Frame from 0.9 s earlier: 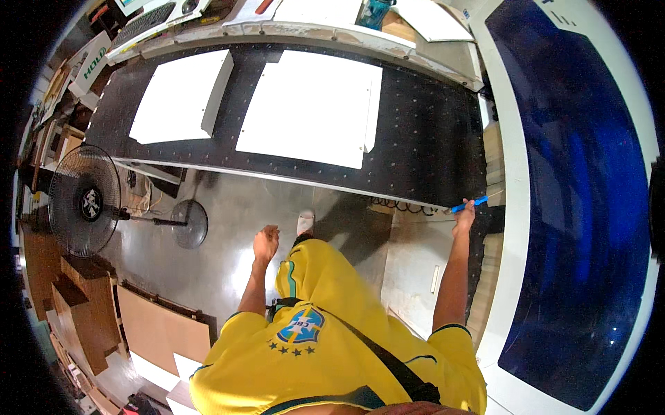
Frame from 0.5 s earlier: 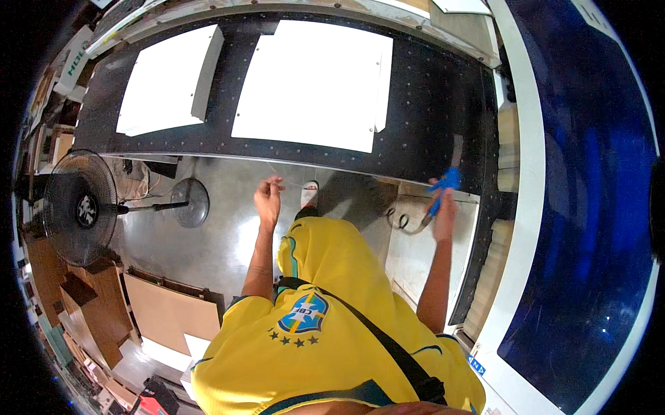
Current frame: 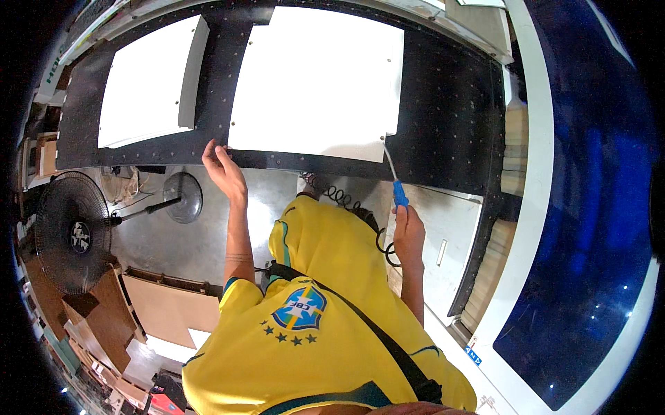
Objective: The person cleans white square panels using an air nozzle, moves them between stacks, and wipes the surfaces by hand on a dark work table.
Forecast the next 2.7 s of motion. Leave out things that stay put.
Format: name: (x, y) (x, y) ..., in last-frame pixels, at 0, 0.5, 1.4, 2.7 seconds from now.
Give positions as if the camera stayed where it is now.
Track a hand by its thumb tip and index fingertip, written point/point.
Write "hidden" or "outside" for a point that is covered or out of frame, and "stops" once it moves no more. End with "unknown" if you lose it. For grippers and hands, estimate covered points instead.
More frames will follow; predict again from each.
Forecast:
blue air nozzle gun with coiled hose: (400, 196) (408, 148) (316, 129) (322, 164)
left hand: (219, 147)/(215, 142) (236, 144)/(235, 139) (224, 145)/(225, 137) (252, 126)/(247, 112)
right hand: (401, 207)/(397, 212) (408, 160)/(399, 171) (321, 138)/(324, 153) (328, 175)/(331, 182)

